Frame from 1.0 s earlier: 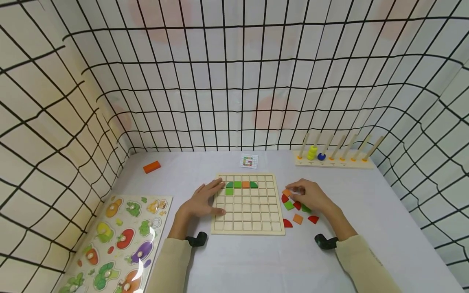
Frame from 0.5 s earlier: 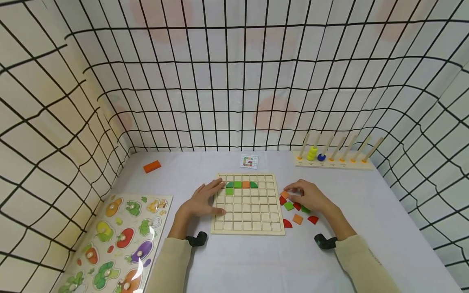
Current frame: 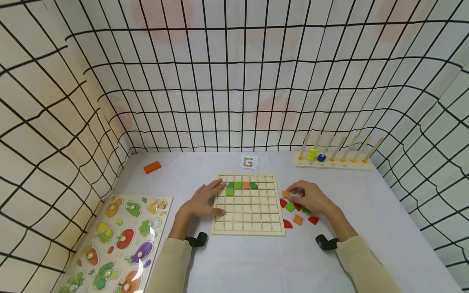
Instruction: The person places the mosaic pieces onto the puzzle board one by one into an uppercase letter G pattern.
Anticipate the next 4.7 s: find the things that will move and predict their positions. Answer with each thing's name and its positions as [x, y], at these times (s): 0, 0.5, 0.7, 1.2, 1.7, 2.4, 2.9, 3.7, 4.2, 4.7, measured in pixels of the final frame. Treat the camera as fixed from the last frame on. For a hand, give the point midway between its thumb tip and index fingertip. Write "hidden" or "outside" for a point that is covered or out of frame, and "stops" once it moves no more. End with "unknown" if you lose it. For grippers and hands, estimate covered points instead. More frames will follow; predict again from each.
orange square tile: [286, 194] [284, 190] [278, 189] [262, 190] [245, 193] [231, 199] stops
right hand: [291, 194] [288, 191] [283, 191] [267, 191] [249, 195] [235, 198] [234, 199] [244, 196] [273, 194] [302, 197]

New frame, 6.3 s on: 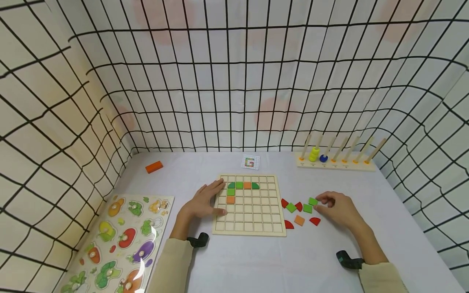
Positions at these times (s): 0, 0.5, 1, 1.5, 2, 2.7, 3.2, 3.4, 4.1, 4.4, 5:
light green square tile: [313, 201] [308, 196] [279, 193] [255, 198] [239, 203] [230, 207] stops
right hand: [318, 203] [313, 197] [285, 195] [260, 198] [243, 205] [235, 208] [235, 208] [239, 206] [271, 200] [286, 203] [294, 203]

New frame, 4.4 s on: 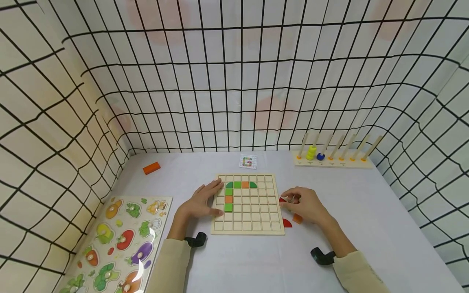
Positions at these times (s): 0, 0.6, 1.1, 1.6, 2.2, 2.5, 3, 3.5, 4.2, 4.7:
red quarter-circle tile: [282, 200] [282, 200] [282, 200] [282, 197] [265, 201] [251, 203] [233, 209] stops
right hand: [284, 201] [292, 202] [288, 202] [287, 199] [270, 202] [255, 203] [238, 210] stops

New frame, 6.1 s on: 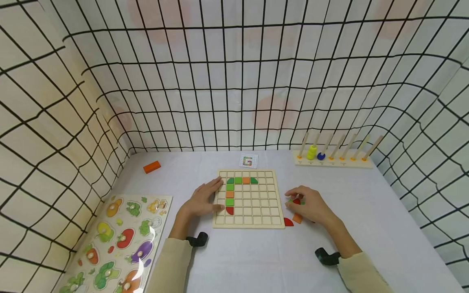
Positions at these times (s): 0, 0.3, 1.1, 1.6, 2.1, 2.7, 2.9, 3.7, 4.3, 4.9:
light green square tile: [290, 203] [290, 203] [290, 204] [290, 198] [274, 199] [252, 203] [246, 206] [238, 210] stops
right hand: [289, 201] [296, 203] [295, 204] [295, 199] [279, 200] [257, 204] [251, 207] [244, 211] [244, 211] [258, 206]

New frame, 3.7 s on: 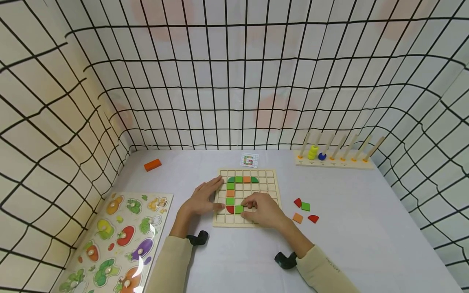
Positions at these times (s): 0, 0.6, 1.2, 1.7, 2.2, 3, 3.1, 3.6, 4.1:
orange square tile: [298, 217] [298, 217] hidden hidden hidden [297, 215] [296, 213] [287, 206] [269, 204]
right hand: [245, 211] [245, 210] [258, 205] [278, 207] [294, 213] [302, 216] [302, 215] [291, 208] [273, 206]

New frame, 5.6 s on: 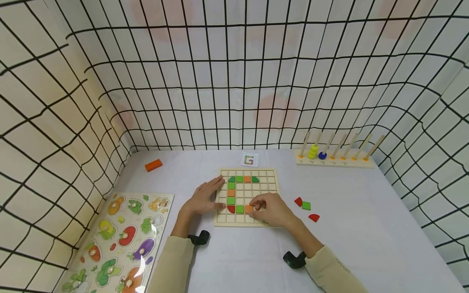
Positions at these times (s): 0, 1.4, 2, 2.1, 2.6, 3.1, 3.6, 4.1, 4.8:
red quarter-circle tile: [298, 201] [298, 201] [299, 201] [298, 201] [297, 201] [296, 200] [283, 199] [264, 204] [257, 208]
right hand: [253, 211] [296, 201] [301, 202] [301, 203] [299, 203] [298, 202] [284, 202] [265, 206] [259, 209]

